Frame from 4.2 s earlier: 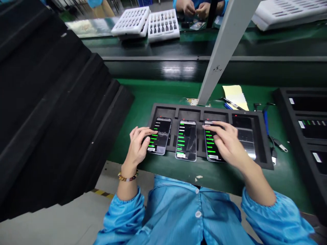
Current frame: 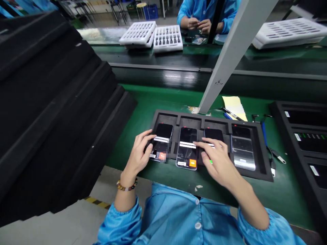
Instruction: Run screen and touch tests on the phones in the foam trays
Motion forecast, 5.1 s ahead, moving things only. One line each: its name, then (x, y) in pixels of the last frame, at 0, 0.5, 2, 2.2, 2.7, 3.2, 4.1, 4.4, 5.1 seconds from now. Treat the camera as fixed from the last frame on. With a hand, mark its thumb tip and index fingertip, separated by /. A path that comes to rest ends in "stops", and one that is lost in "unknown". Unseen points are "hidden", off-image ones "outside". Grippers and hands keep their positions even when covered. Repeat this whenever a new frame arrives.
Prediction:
left hand: (152, 144)/(156, 137) (164, 161)/(162, 142) (180, 168)/(188, 165) (182, 160)/(187, 152) (184, 167)/(188, 162) (151, 159)/(149, 151) (145, 146)/(148, 139) (146, 146)/(151, 140) (143, 148)/(149, 141)
right hand: (205, 153)/(195, 144) (208, 169)/(212, 152) (219, 168)/(219, 161) (226, 162)/(232, 154) (220, 167)/(221, 166) (197, 178)/(192, 164) (226, 158)/(220, 148) (227, 158)/(219, 147) (211, 169)/(200, 159)

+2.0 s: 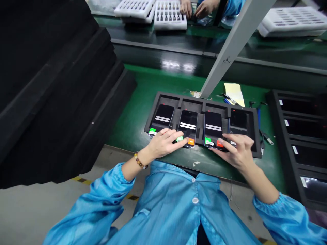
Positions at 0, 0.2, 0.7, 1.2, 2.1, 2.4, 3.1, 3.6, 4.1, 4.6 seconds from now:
blue-edged smartphone: (213, 130) (219, 127) (214, 128) stops
left hand: (181, 146)/(188, 143) (183, 137)/(189, 130) (184, 145)/(189, 140) (153, 136)/(151, 128) (147, 124)/(150, 118) (148, 124)/(153, 119) (145, 126)/(150, 121) (160, 121)/(160, 111) (171, 114)/(172, 100) (170, 115)/(171, 103)
right hand: (215, 147)/(217, 140) (223, 141)/(229, 134) (216, 147)/(218, 145) (196, 153)/(193, 141) (224, 137)/(218, 128) (224, 137)/(217, 128) (210, 145)/(201, 136) (216, 128)/(222, 118) (205, 124)/(219, 116) (206, 124)/(222, 116)

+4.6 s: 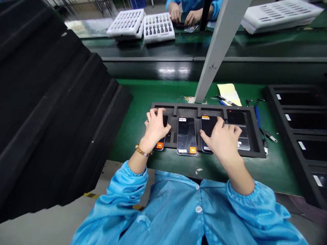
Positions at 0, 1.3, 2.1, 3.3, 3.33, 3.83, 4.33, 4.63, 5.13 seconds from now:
left hand: (167, 124)/(167, 111) (195, 127)/(195, 120) (167, 125)/(154, 112) (168, 124)/(160, 109) (168, 124)/(160, 109) (167, 124)/(160, 112) (166, 124)/(159, 116) (165, 127)/(159, 118) (163, 129)/(156, 122)
right hand: (204, 129)/(218, 119) (259, 137)/(264, 130) (272, 136)/(265, 128) (266, 137)/(262, 128) (267, 137)/(262, 128) (264, 136)/(259, 129) (260, 100)/(256, 101) (233, 101)/(235, 105) (226, 104)/(235, 104)

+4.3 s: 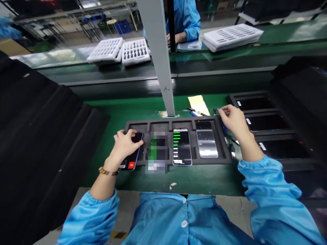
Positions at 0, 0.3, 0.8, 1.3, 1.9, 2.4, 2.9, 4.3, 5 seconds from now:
black pen: (197, 112) (197, 111) (198, 114) (221, 95) (202, 119) (209, 106) (207, 104) (216, 107) (213, 138)
yellow label sheet: (199, 105) (199, 105) (199, 105) (199, 105) (197, 113) (201, 114) (199, 113) (198, 112) (208, 118)
left hand: (142, 141)/(136, 133) (141, 144)/(136, 136) (137, 147)/(132, 140) (121, 125)/(130, 133) (119, 118)/(130, 124) (123, 120)/(132, 125) (125, 121)/(131, 127) (123, 128)/(127, 130) unknown
right hand: (220, 110)/(219, 110) (200, 113)/(203, 116) (197, 115)/(205, 114) (206, 92)/(210, 96) (197, 119)/(197, 117) (201, 103)/(203, 105) (192, 102)/(200, 104) (208, 96)/(209, 103) (207, 130)/(205, 124)

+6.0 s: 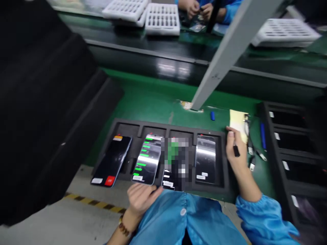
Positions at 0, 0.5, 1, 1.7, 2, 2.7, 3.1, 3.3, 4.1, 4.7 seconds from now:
black pen: (235, 145) (241, 172) (259, 156) (258, 160) (259, 155) (256, 155) (257, 155) (256, 155) (255, 154) (252, 154)
yellow label sheet: (239, 126) (237, 141) (235, 147) stops
left hand: (161, 183)/(157, 190) (163, 169)/(163, 174) (240, 192)/(236, 168) (214, 180)/(228, 175) (230, 187)/(236, 173) (230, 188)/(236, 173) (230, 187)/(236, 173) (230, 187)/(236, 172) (231, 187)/(236, 172) (224, 185)/(231, 173)
right hand: (232, 134)/(228, 128) (233, 158)/(232, 149) (240, 137)/(243, 140) (231, 140)/(241, 145) (236, 139)/(242, 150) (235, 141)/(239, 150) (236, 141)/(240, 150) (236, 142)/(240, 150) (236, 143)/(241, 151) (237, 145)/(240, 151)

